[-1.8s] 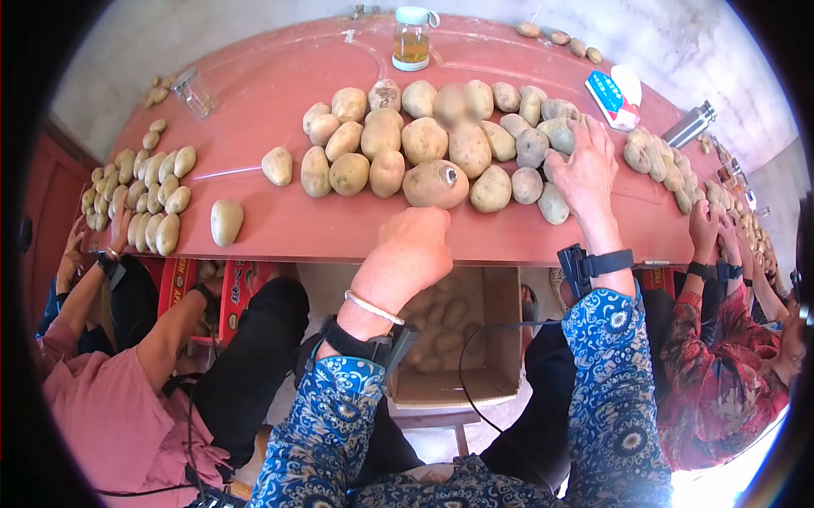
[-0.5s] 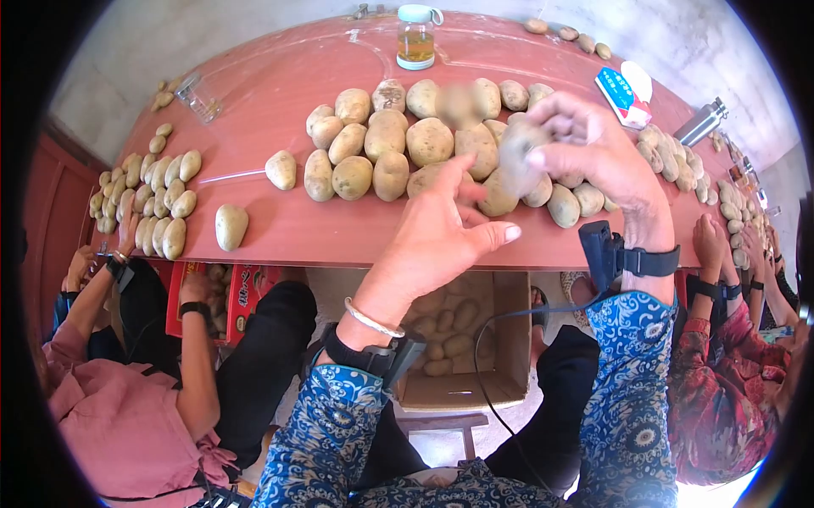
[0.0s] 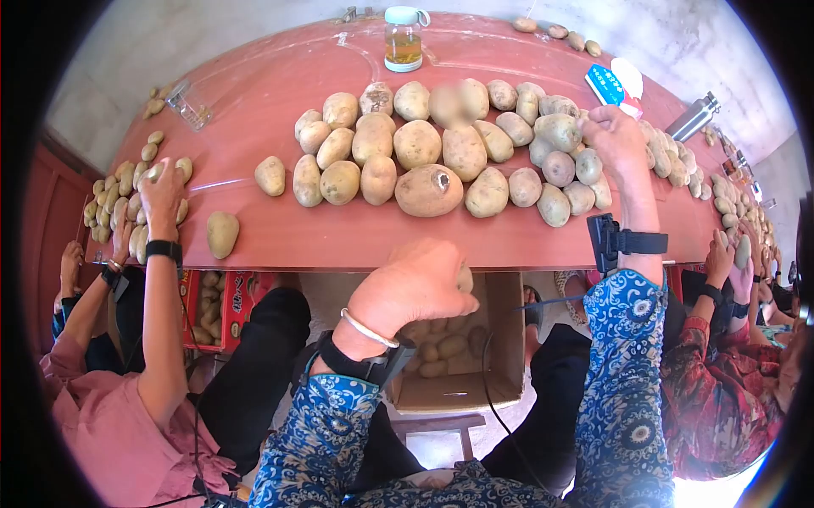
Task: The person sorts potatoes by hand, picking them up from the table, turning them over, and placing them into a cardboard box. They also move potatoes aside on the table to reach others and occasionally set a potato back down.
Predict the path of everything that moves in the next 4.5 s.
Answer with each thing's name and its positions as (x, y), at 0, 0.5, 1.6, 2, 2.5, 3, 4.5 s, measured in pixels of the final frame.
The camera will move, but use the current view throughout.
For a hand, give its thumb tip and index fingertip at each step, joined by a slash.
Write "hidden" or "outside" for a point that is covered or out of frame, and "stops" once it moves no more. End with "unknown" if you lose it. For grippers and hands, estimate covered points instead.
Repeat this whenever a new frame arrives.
potato with dark scuffed patches: (462, 279) (453, 291) hidden hidden hidden hidden (516, 236)
greenish-grey potato: (557, 132) (553, 114) (561, 112) stops
small round pale potato: (589, 166) (589, 166) (589, 166) (589, 166) (575, 154) hidden hidden
left hand: (467, 306)/(449, 277) (448, 315)/(443, 284) (439, 286)/(436, 273) (440, 286)/(436, 279) (440, 287)/(435, 279) (440, 287)/(434, 281) (511, 283)/(502, 242)
right hand: (578, 120)/(589, 118) (552, 120)/(562, 104) (625, 116)/(626, 112) (585, 168)/(592, 150) (594, 148)/(572, 126) (589, 146)/(589, 145) (549, 232)/(525, 202)

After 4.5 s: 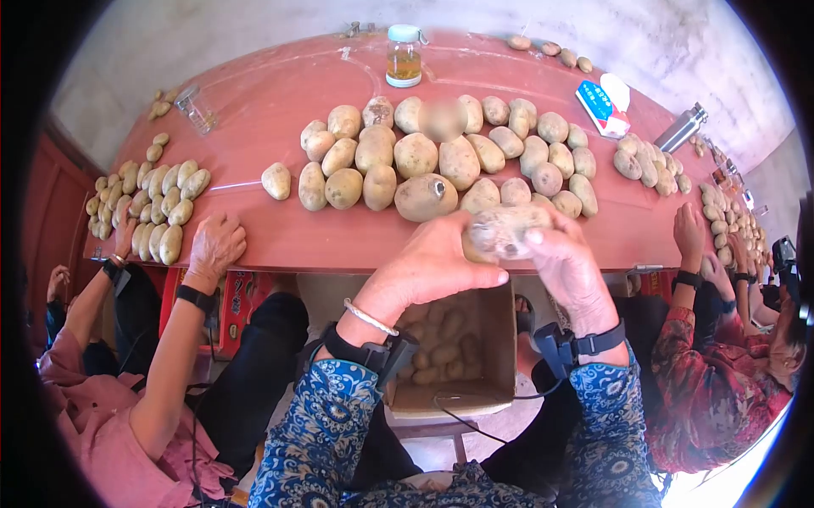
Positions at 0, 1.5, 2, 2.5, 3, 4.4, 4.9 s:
potato with dark scuffed patches: (505, 234) (489, 280) (461, 329) hidden hidden hidden hidden
greenish oval potato: (542, 203) (542, 203) (542, 203) (542, 203) (542, 203) (525, 281) hidden
small pale potato: (567, 203) (567, 203) (567, 203) (567, 203) (567, 203) (567, 203) (551, 210)
left hand: (501, 276)/(493, 241) (489, 311)/(476, 274) (464, 319)/(450, 307) (454, 307)/(447, 295) (451, 307)/(444, 293) (447, 298)/(438, 284) (446, 297)/(437, 288)
right hand: (534, 227)/(513, 203) (482, 262)/(496, 264) (499, 250)/(508, 249) (577, 192)/(573, 186) (615, 184)/(616, 178) (518, 270)/(522, 267) (553, 217)/(565, 198)

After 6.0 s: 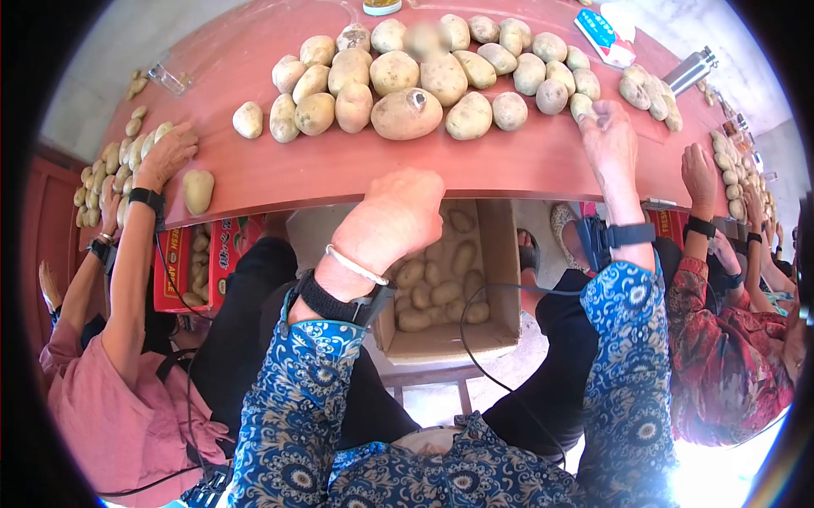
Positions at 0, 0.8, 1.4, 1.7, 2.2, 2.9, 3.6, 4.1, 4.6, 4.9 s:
slender pale potato: (582, 109) (577, 163) hidden hidden hidden hidden hidden hidden hidden hidden
round purplish potato: (551, 97) (551, 97) (551, 97) (550, 95) (558, 122) hidden hidden hidden hidden hidden
small round pinkish potato: (510, 110) (510, 110) (510, 110) (510, 110) (510, 110) (510, 110) (513, 131) (488, 205) hidden hidden
right hand: (585, 116)/(597, 104) (586, 142)/(576, 157) (541, 141)/(542, 140) (547, 93)/(565, 78) (557, 116)/(567, 110) (532, 169)/(535, 162) (519, 149)/(515, 115) (498, 226)/(479, 197) (485, 123)/(492, 107) (464, 134)/(470, 95)

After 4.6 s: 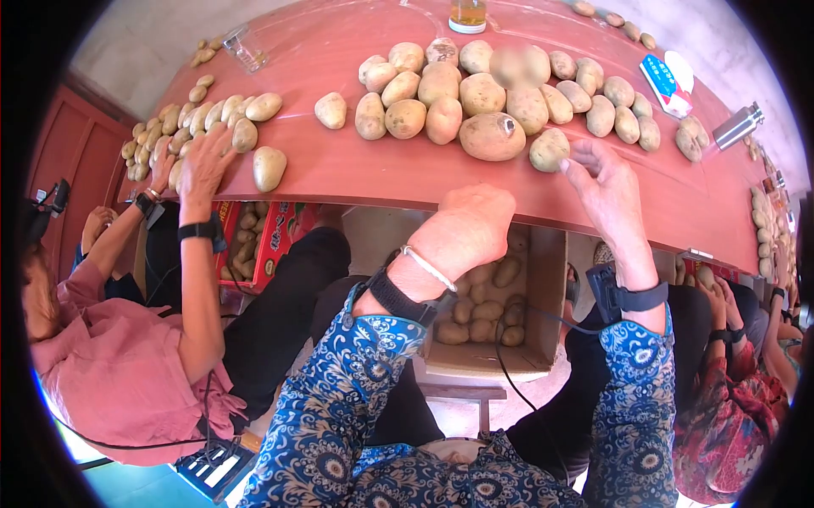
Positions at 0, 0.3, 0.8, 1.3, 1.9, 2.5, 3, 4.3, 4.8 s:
yellow-green potato: (548, 150) (549, 150) (551, 175) (530, 248) hidden hidden hidden hidden hidden
large brown potato with a spot: (492, 136) (492, 136) (492, 136) (492, 136) (501, 136) (514, 143) (559, 174) hidden hidden
pinkish oval potato: (443, 119) (443, 119) (443, 119) (443, 119) (443, 119) (443, 119) (443, 119) (516, 132) (551, 217)
left hand: (497, 237)/(487, 227) (492, 234)/(484, 226) (514, 215)/(497, 180) (526, 279)/(509, 248) (503, 161)/(502, 111) (521, 167)/(496, 118) (463, 102)/(433, 80) (526, 151)/(494, 129) (557, 181)/(531, 139)
right hand: (566, 160)/(572, 145) (542, 166)/(553, 130) (561, 154)/(549, 162) (574, 141)/(569, 158) (560, 151)/(558, 155) (578, 138)/(560, 152) (589, 142)/(562, 146) (547, 198)/(544, 203) (560, 194)/(550, 191)

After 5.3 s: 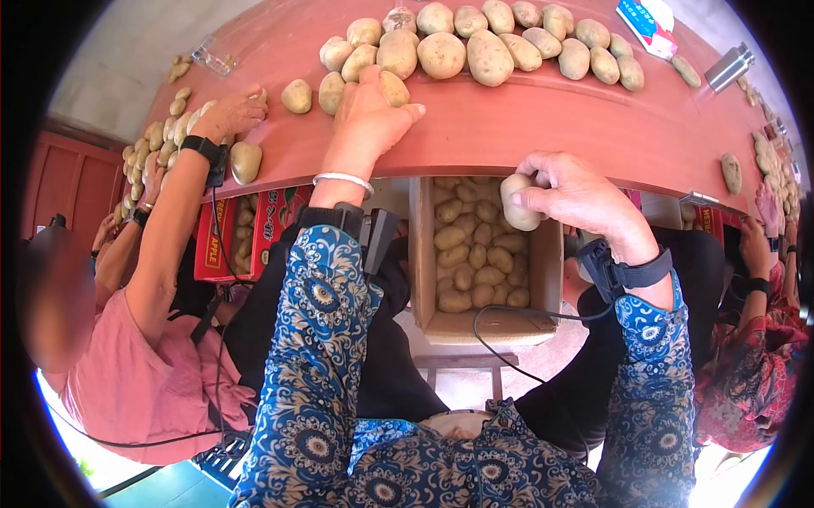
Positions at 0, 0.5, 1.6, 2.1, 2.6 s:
round golden potato: (388, 91) (477, 86) hidden hidden hidden
oblong tan potato: (331, 93) (331, 93) (340, 89) (372, 69) (514, 129)
left hand: (412, 105)/(377, 73) (507, 106)/(461, 69) (366, 92)/(341, 81) (370, 48)/(385, 55) (517, 145)/(511, 112)
right hand: (522, 196)/(527, 189) (544, 95)/(513, 120) (515, 229)/(524, 201) (501, 115)/(491, 136) (530, 99)/(510, 114)

